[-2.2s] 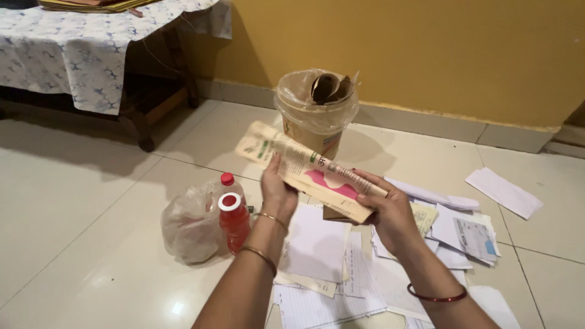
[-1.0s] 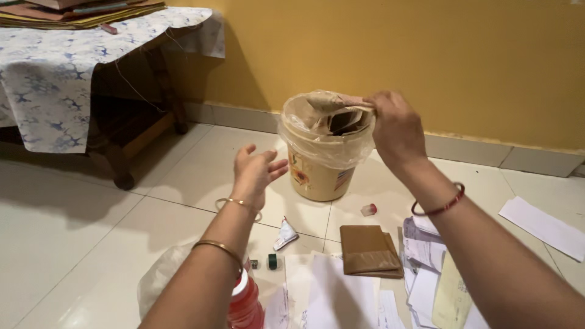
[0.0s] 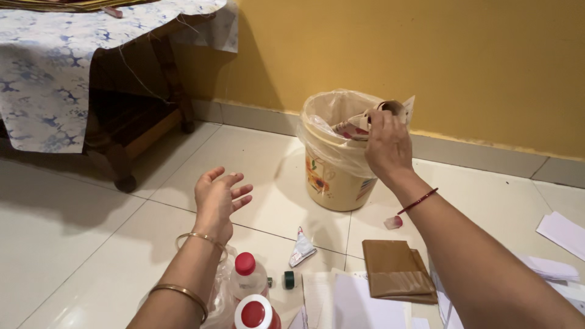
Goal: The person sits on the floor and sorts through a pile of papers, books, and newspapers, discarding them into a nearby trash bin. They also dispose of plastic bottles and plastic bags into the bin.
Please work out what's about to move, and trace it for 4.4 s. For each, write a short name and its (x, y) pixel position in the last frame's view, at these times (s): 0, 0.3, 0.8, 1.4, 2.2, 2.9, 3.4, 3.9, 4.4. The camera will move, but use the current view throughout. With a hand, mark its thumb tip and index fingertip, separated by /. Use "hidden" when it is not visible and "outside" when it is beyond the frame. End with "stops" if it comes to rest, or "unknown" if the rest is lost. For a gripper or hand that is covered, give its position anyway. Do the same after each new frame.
red plastic bottle with white-rimmed cap: (257, 318) (257, 318) (257, 318) outside (381, 151) (369, 118) (364, 124) (348, 131) (351, 130)
left hand: (233, 176)/(222, 169) (233, 175)/(223, 168) (194, 244)/(197, 230) (185, 304)/(190, 288) (197, 187)/(200, 175) (271, 148)/(273, 142) (274, 150)/(274, 140) (277, 160)/(275, 150) (242, 189)/(249, 178)
right hand: (375, 135)/(369, 118) (358, 139)/(368, 139) (276, 270)/(276, 255) outside/(236, 289) (420, 142)/(453, 111) (415, 116)/(442, 112) (380, 118)/(411, 107) (348, 150)/(352, 130) (328, 188)/(337, 162)

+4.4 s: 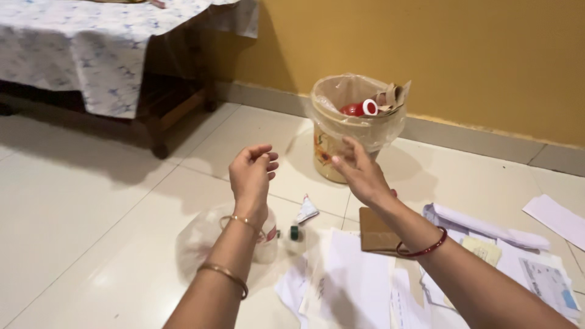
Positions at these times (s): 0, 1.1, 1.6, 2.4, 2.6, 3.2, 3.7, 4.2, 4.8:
clear plastic bottle with red cap and label: (267, 238) (267, 238) (267, 238) (267, 238) (267, 238) (267, 238) (325, 290) (328, 260) (351, 143)
large translucent whitish plastic bag: (201, 242) (207, 262) (216, 260) (203, 299) (208, 301) (251, 325) (254, 323) (257, 313) (276, 291)
left hand: (265, 156)/(270, 148) (182, 275)/(177, 263) (213, 282)/(173, 282) (158, 267)/(169, 285) (169, 265)/(174, 279) (264, 304)/(262, 298) (272, 315)/(271, 291) (281, 295)/(284, 291) (257, 260)/(258, 261)
right hand: (334, 159)/(343, 139) (231, 286)/(237, 245) (240, 289)/(250, 254) (230, 284)/(218, 258) (236, 305)/(232, 257) outside/(275, 308) outside/(325, 287) (332, 306)/(335, 256) (366, 184)/(376, 148)

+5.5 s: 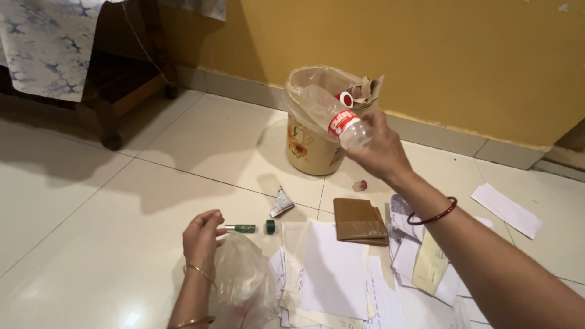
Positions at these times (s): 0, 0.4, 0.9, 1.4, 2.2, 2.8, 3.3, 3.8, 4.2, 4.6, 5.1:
clear plastic bottle with red cap and label: (335, 116) (332, 84) (313, 93) stops
large translucent whitish plastic bag: (239, 281) (239, 281) (239, 281) (239, 281) (252, 298) outside outside outside stops
clear plastic wrapper: hidden hidden hidden hidden hidden hidden outside (277, 318) (300, 286) (299, 285) (257, 290)
crinkled clear plastic film: hidden hidden hidden hidden hidden hidden outside (270, 316) (291, 276) (291, 271) (245, 273)
left hand: (218, 214)/(219, 213) (217, 186)/(221, 185) (242, 227)/(242, 242) (243, 220)/(238, 244) (186, 228)/(215, 239) (143, 269)/(184, 271) (206, 277)/(193, 275) outside/(269, 301) (282, 287)/(277, 261) (290, 268)/(283, 250) (243, 271)/(229, 258)
right hand: (347, 148)/(364, 116) (348, 105)/(362, 76) (335, 101)/(330, 86) (328, 100)/(322, 86) (269, 256)/(258, 247) (261, 320)/(249, 275) (281, 310)/(274, 290) (287, 320)/(281, 305) (308, 271)/(303, 268) (304, 262)/(306, 258) (255, 326)/(269, 276)

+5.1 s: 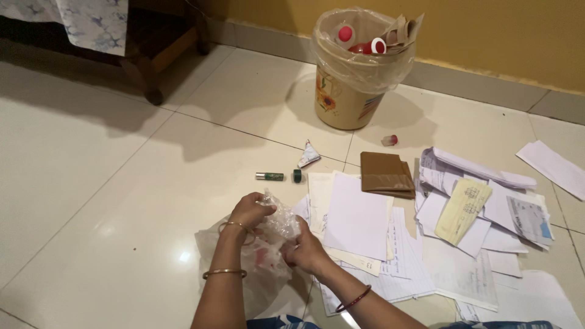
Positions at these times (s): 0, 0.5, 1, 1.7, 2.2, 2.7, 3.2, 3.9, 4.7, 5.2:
large translucent whitish plastic bag: (251, 267) (251, 267) (251, 267) (251, 267) (251, 267) (251, 267) (251, 267) (251, 267) (251, 267) (269, 266)
clear plastic wrapper: (287, 225) (322, 192) (362, 133) (371, 22) (365, 28) hidden hidden hidden hidden hidden
crinkled clear plastic film: (276, 210) (270, 198) (279, 138) (258, 104) (255, 109) (257, 108) (288, 99) (363, 35) hidden hidden
clear plastic pouch with red trim: hidden hidden hidden hidden hidden hidden hidden hidden (266, 256) (285, 244)
left hand: (275, 208)/(262, 198) (261, 194)/(253, 203) (263, 140)/(269, 147) (254, 118)/(258, 119) (250, 125)/(255, 127) (253, 125)/(258, 126) (283, 118)/(288, 117) (268, 115)/(269, 108) (270, 157)/(265, 154) (268, 231)/(245, 221)
right hand: (285, 254)/(298, 215) (341, 204)/(336, 196) (373, 128)/(371, 128) (371, 38)/(381, 25) (342, 53)/(352, 47) (353, 61)/(355, 46) (300, 132)/(278, 112) (371, 43)/(370, 29) (318, 168)/(328, 141) (279, 271)/(275, 229)

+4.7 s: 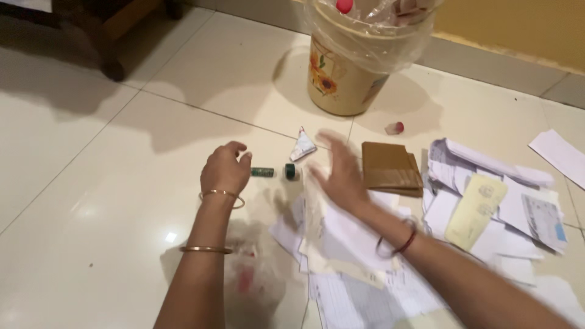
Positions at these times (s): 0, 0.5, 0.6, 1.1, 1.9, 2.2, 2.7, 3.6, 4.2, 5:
large translucent whitish plastic bag: (245, 274) (246, 285) (246, 279) (257, 258) (258, 237) (249, 239) (241, 231) stops
clear plastic pouch with red trim: (245, 274) (268, 260) (273, 257) (296, 243) (305, 205) (328, 203) (300, 187) outside (364, 7) outside
left hand: (250, 154)/(244, 148) (248, 241)/(221, 227) (243, 237)/(227, 227) (223, 213)/(218, 214) (222, 202)/(214, 216) (214, 199)/(207, 202) (296, 189)/(277, 157) (256, 84)/(249, 77) (235, 92)/(235, 87) (237, 181)/(210, 170)
right hand: (309, 168)/(322, 135) (261, 289)/(257, 238) (259, 291)/(254, 235) (300, 229)/(297, 216) (335, 195)/(331, 186) (347, 185)/(343, 179) (334, 188)/(333, 168) (388, 13)/(398, 5) (377, 17)/(368, 18) (256, 200)/(274, 160)

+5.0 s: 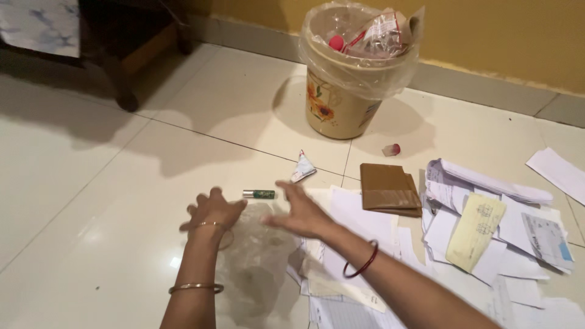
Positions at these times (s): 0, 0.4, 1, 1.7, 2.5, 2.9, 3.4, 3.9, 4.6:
large translucent whitish plastic bag: (251, 265) (255, 269) (288, 208) (315, 198) (347, 223) (344, 226) (335, 236) (338, 237) (320, 193)
small crumpled greyish plastic bag: hidden hidden hidden hidden hidden (436, 211) (439, 209) (445, 214) (455, 223)
left hand: (246, 203)/(219, 193) (237, 243)/(210, 222) (279, 205)/(283, 194) (308, 218)/(295, 179) (322, 236)/(320, 214) (307, 236)/(307, 211) (311, 241)/(303, 226) (320, 237)/(313, 221) (303, 170)/(301, 140)
right hand: (263, 222)/(280, 183) (248, 284)/(270, 211) (284, 235)/(293, 180) (314, 208)/(326, 173) (395, 239)/(407, 197) (408, 232)/(412, 205) (409, 231)/(406, 216) (408, 227)/(404, 218) (316, 197)/(319, 136)

